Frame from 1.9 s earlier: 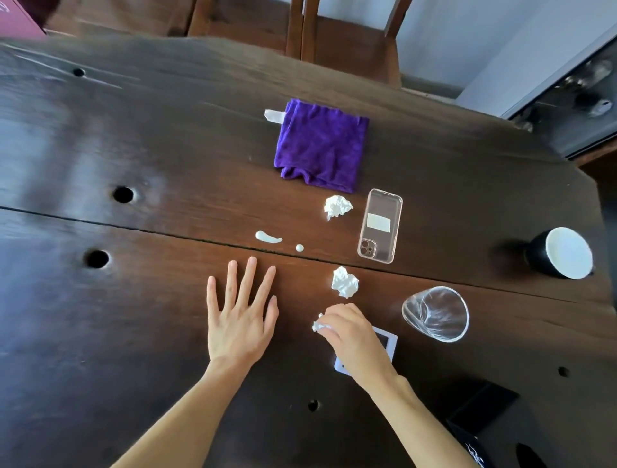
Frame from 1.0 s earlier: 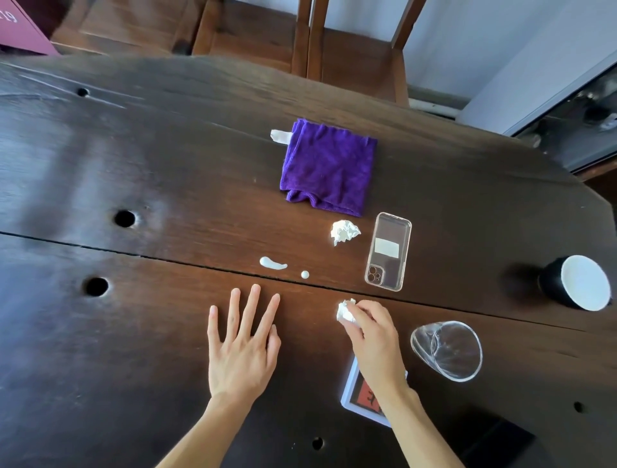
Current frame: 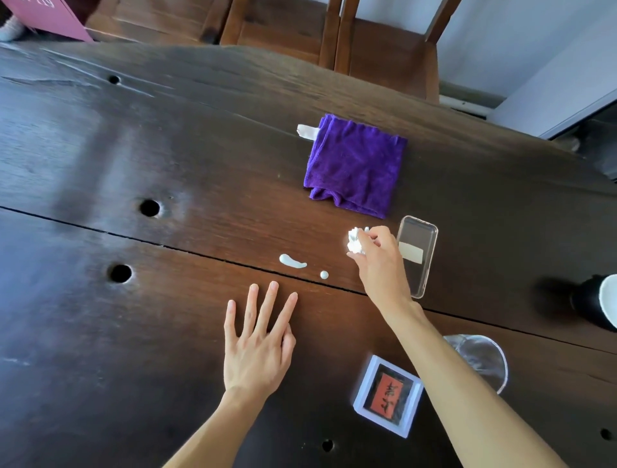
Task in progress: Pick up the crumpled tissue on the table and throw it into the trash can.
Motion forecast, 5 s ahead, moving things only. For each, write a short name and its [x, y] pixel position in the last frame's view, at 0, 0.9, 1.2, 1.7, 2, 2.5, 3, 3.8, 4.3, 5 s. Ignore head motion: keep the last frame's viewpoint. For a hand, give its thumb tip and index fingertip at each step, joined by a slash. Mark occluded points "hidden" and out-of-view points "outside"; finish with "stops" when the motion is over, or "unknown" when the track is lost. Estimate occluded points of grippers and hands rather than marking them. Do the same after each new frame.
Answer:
crumpled white tissue: [356, 241] [378, 335] [381, 442] outside outside outside outside outside outside outside
left hand: [284, 330]/[286, 295] [305, 350]/[316, 327] outside/[408, 424] outside outside outside outside outside outside outside
right hand: [356, 257]/[360, 234] [382, 363]/[375, 326] outside/[386, 442] outside outside outside outside outside outside outside

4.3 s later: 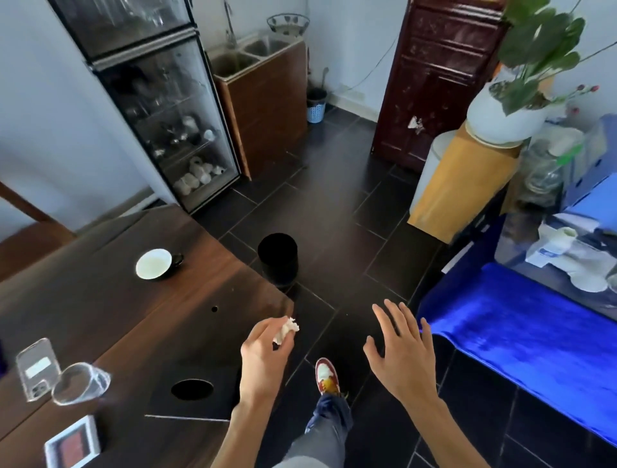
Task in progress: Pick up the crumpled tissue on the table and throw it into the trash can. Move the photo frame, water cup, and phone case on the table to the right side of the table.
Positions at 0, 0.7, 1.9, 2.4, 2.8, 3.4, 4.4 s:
crumpled white tissue: [285, 331] [295, 233] [278, 255] [285, 256] [285, 256] [285, 256] hidden
left hand: [290, 338]/[289, 325] [301, 212]/[296, 204] [278, 240]/[274, 238] [279, 245]/[271, 245] [277, 236]/[272, 234] [284, 194]/[279, 193] [280, 264]/[269, 273]
right hand: [371, 343]/[378, 311] [347, 203]/[344, 184] [294, 228]/[289, 220] [292, 233]/[289, 224] [295, 222]/[290, 213] [307, 174]/[300, 170] [279, 198]/[260, 195]

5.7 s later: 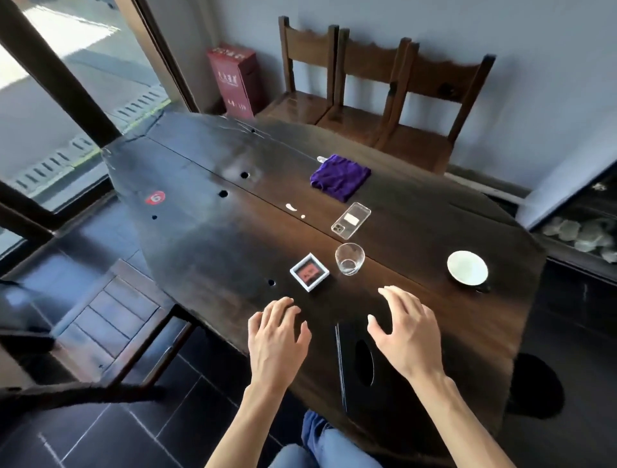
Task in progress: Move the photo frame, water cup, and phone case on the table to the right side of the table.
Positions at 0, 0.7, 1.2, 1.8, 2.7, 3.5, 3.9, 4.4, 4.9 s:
small white photo frame: [309, 272] [309, 272] [309, 272] [309, 272] [389, 296] [399, 303] stops
clear drinking glass: [349, 259] [349, 259] [349, 259] [351, 260] [437, 300] [441, 319] stops
left hand: [303, 327]/[296, 316] [318, 284]/[307, 263] [321, 286]/[304, 256] [317, 285]/[300, 260] [385, 309]/[399, 278] [394, 318]/[410, 286] [390, 287]/[391, 255] [354, 233]/[336, 216] [357, 229]/[341, 219]
right hand: [374, 322]/[383, 298] [352, 283]/[369, 266] [342, 271]/[368, 254] [336, 266]/[358, 249] [416, 304]/[448, 293] [419, 322]/[452, 310] [444, 348]/[476, 319] [417, 260]/[423, 251] [386, 250]/[393, 242]

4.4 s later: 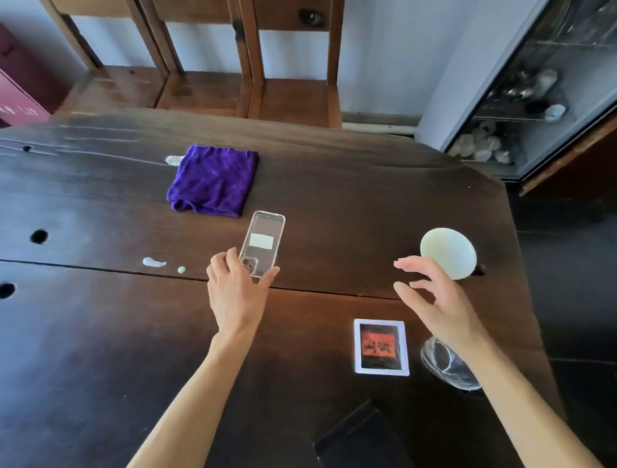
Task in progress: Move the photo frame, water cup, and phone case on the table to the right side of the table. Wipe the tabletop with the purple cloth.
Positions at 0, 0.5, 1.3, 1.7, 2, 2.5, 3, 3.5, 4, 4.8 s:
clear phone case: [261, 243] [261, 238] [363, 267] stops
left hand: [274, 270]/[232, 254] [274, 254]/[244, 246] [353, 285]/[356, 243] [360, 287]/[363, 239] [347, 273]/[345, 251] [297, 298]/[298, 292] [235, 446]/[207, 384] outside outside [104, 299]/[103, 271]
right hand: [394, 285]/[395, 265] [334, 277]/[337, 257] [420, 296]/[433, 261] [444, 310]/[457, 279] [469, 316]/[480, 285] [500, 338]/[508, 315] [403, 439]/[414, 351] outside/[205, 369] [66, 355]/[120, 299] [183, 273]/[204, 247]

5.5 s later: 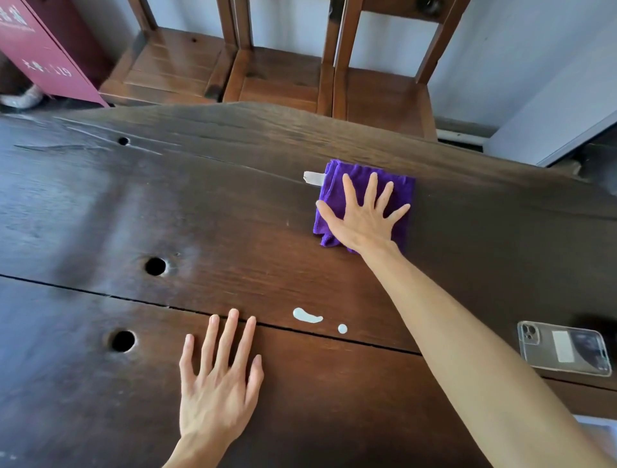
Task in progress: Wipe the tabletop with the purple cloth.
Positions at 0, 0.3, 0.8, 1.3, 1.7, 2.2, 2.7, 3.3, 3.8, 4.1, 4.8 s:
purple cloth: [364, 206] [368, 211] [414, 306] outside [445, 392] [458, 198] [433, 311] outside [338, 352] [335, 297] [338, 229]
left hand: [252, 363]/[243, 322] [251, 361]/[244, 322] [250, 362]/[243, 322] [250, 359]/[243, 319] [251, 362]/[244, 322] [252, 358]/[244, 319] [253, 359]/[247, 319] [205, 383]/[214, 342] stops
right hand: [322, 201]/[349, 176] [329, 210]/[347, 182] [379, 311]/[397, 277] outside/[408, 442] [411, 385]/[428, 348] [432, 190]/[442, 171] [402, 312]/[417, 280] outside [305, 348]/[316, 313] [292, 294]/[304, 262] [303, 231]/[312, 207]

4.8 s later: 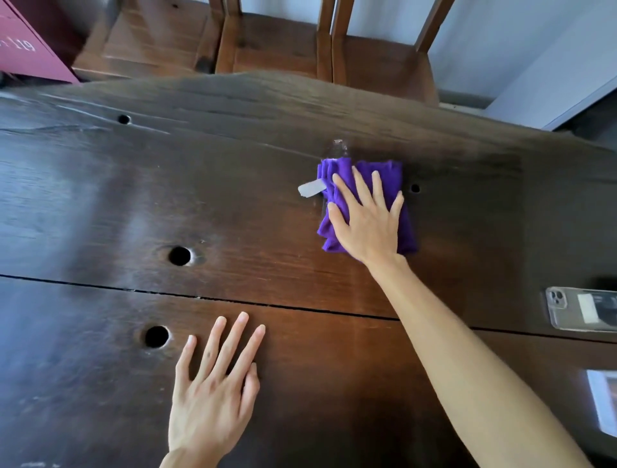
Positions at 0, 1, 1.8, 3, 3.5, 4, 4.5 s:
purple cloth: [364, 206] outside [339, 192] outside [251, 284] [294, 119] [222, 302]
left hand: [244, 371]/[251, 329] [215, 394]/[223, 352] [193, 393]/[213, 353] [110, 405]/[116, 359] [105, 405]/[116, 357] [101, 398]/[120, 355] [103, 404]/[118, 355]
right hand: [333, 211]/[339, 185] outside [306, 190]/[319, 158] outside [220, 268]/[234, 235] [263, 106]/[281, 88] [183, 306]/[200, 266]

